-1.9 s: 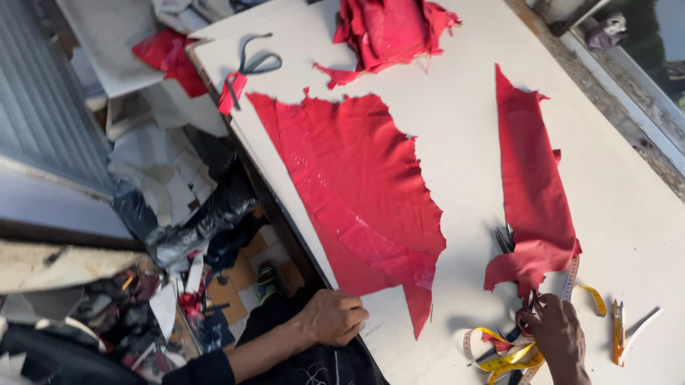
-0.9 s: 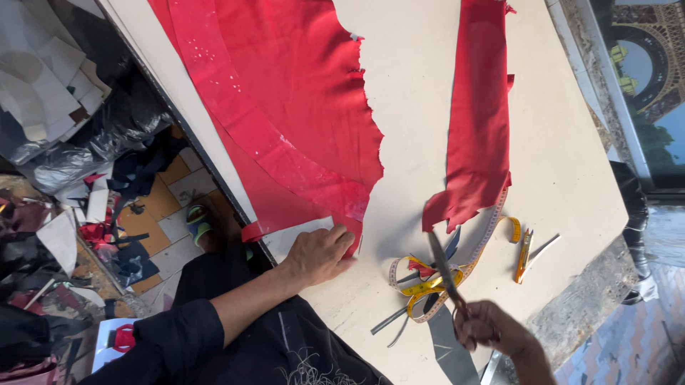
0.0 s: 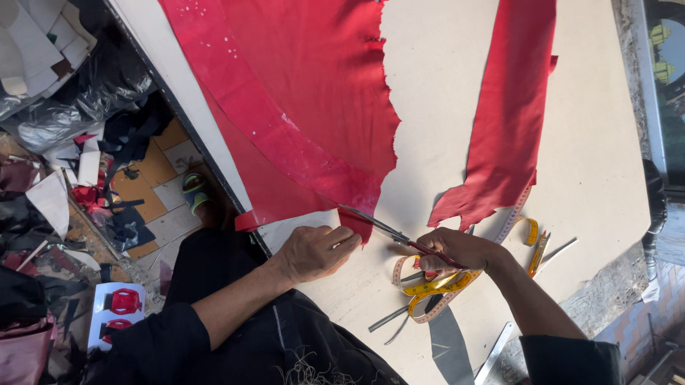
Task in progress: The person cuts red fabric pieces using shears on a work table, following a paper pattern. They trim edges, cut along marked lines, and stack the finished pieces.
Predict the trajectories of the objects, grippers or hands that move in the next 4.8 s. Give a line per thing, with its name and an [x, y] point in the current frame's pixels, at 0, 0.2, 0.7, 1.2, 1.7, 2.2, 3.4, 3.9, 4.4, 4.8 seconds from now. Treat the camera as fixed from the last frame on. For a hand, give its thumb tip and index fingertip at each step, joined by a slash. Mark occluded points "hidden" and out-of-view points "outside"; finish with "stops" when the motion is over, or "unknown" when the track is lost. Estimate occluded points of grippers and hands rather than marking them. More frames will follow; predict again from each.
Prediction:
red-handled shears: [405, 241] [402, 241] [379, 227] [363, 221] [342, 211] [321, 202] [261, 151] [238, 138] [195, 74] [191, 66]
folded red leather offcut: hidden hidden [265, 183] [266, 182] [265, 182] [263, 178] [248, 174] [219, 181] outside outside
left hand: [349, 249]/[355, 239] [348, 248]/[355, 239] [315, 225]/[308, 213] [310, 218]/[298, 213] [297, 211]/[293, 210] [274, 212]/[268, 210] [246, 218]/[244, 215] [186, 210]/[186, 204] outside outside
right hand: [415, 271]/[429, 267] [413, 272]/[431, 271] [394, 256]/[407, 259] [374, 252]/[398, 250] [358, 243]/[381, 246] [330, 231]/[359, 241] [266, 177]/[288, 204] [259, 151]/[259, 198] [209, 80]/[208, 134] [179, 80]/[201, 121]

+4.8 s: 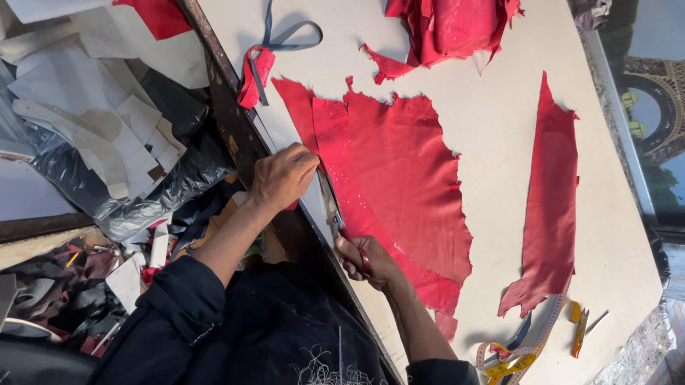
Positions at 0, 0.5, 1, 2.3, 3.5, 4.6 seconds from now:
red-handled shears: [338, 222] [329, 202] [322, 160] [480, 325] [488, 301] [449, 288]
folded red leather offcut: [300, 118] [301, 115] [298, 112] [334, 73] stops
left hand: [325, 155]/[325, 153] [322, 155]/[321, 150] [314, 154]/[321, 145] [436, 322]/[441, 311] [421, 312]/[427, 300] [427, 313]/[432, 301]
right hand: [335, 236]/[344, 260] [326, 211]/[331, 242] [323, 173]/[323, 207] [481, 311]/[482, 323] [499, 327]/[511, 325] [454, 318]/[477, 317]

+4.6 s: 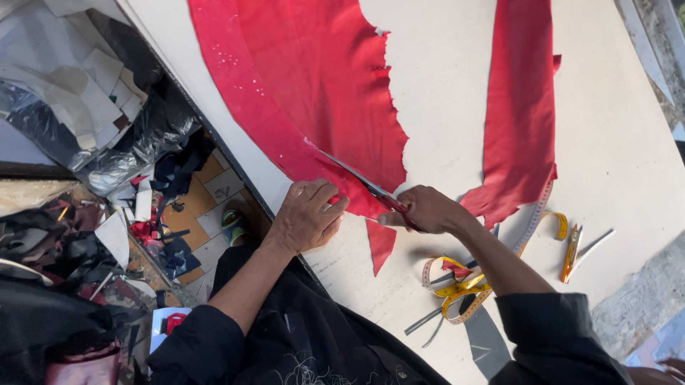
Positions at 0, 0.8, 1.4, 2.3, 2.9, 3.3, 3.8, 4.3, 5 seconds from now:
red-handled shears: [377, 191] [331, 169] [291, 119] [226, 59] outside outside outside outside [267, 48]
curved red leather strip: [262, 120] [262, 120] [262, 120] [262, 120] [262, 120] [262, 120] [262, 120] [262, 120] [277, 127]
left hand: [343, 215]/[346, 199] [342, 213]/[345, 195] [235, 89]/[234, 59] [227, 60]/outside [227, 55]/outside [227, 56]/outside [226, 53]/outside [220, 50]/outside outside
right hand: [379, 222]/[413, 224] [346, 202]/[379, 211] [330, 196]/[360, 204] [281, 158]/[312, 178] [252, 112]/[273, 142] [243, 87]/[263, 120] [229, 50]/[251, 89] [213, 23]/[231, 68] [319, 152]/[340, 164]

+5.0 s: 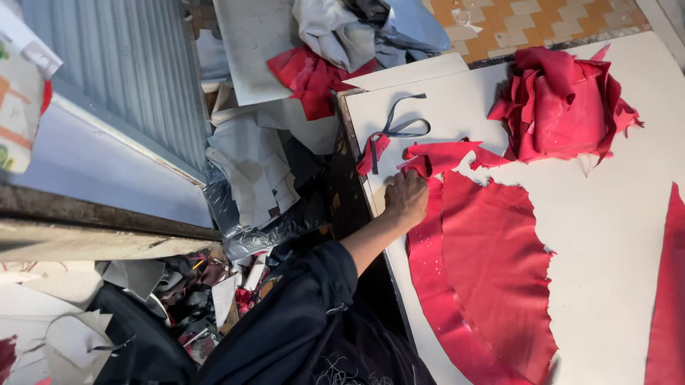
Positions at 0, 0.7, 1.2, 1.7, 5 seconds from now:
red-handled shears: [515, 336] outside stops
curved red leather strip: [437, 302] [482, 348] [442, 314] [622, 122] hidden
left hand: [424, 201]/[415, 184] [463, 331]/[451, 292] [461, 296]/[475, 273] [597, 43]/[588, 25] [305, 258]/[306, 245]
right hand: [472, 340]/[484, 353] outside/[535, 379] [457, 353]/[458, 345] outside [398, 191]/[429, 149]

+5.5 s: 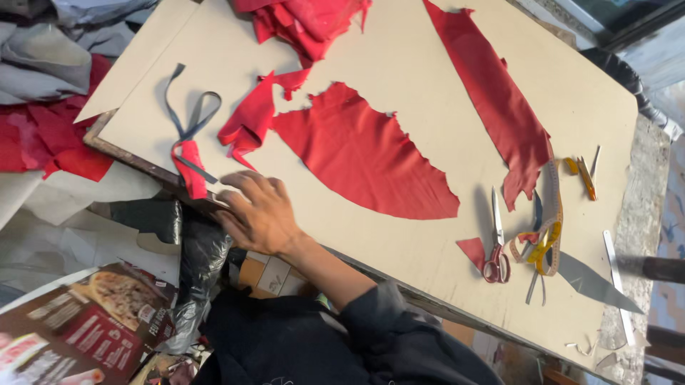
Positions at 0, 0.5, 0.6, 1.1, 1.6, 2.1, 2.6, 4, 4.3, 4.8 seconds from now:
wide jagged red leather piece: [362, 155] [350, 158] [365, 168] [416, 196] stops
white paper sleeve pattern: [86, 326] [195, 128] [236, 53] [414, 74] [399, 91] [416, 94] [400, 91] [404, 99] [403, 99] [398, 98]
right hand: [233, 213]/[230, 195] [431, 205]/[441, 203] [441, 214]/[451, 210] [410, 184]/[412, 168] [387, 188]/[407, 173] [397, 194]/[417, 180] [391, 186]/[420, 164] [399, 191]/[411, 181] [394, 189]/[408, 181] [400, 187]/[416, 175]

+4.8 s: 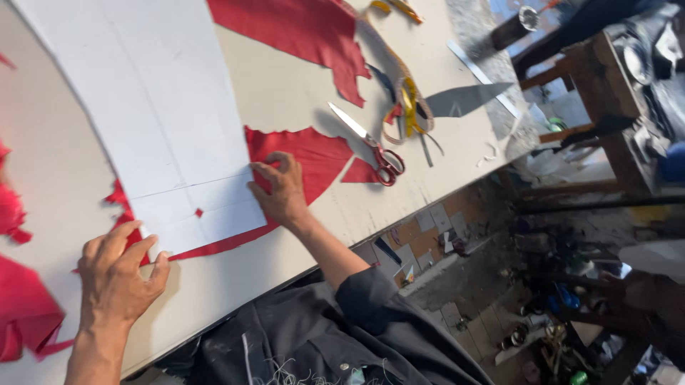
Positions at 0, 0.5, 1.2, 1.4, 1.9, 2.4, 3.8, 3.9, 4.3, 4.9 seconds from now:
white paper sleeve pattern: [144, 91] [142, 69] stops
small marking chalk: hidden hidden hidden hidden [284, 107] [152, 249] [158, 250] [153, 250] [219, 229] [268, 199]
left hand: [162, 255]/[152, 238] [189, 231]/[190, 194] [210, 222]/[189, 186] [211, 222]/[193, 187] [226, 221]/[210, 195] [234, 223]/[223, 210] [159, 214]/[184, 174] [154, 216]/[181, 170] [149, 227]/[176, 174] [159, 234]/[127, 166]
right hand: [244, 180]/[246, 157] [426, 116]/[423, 110] unknown

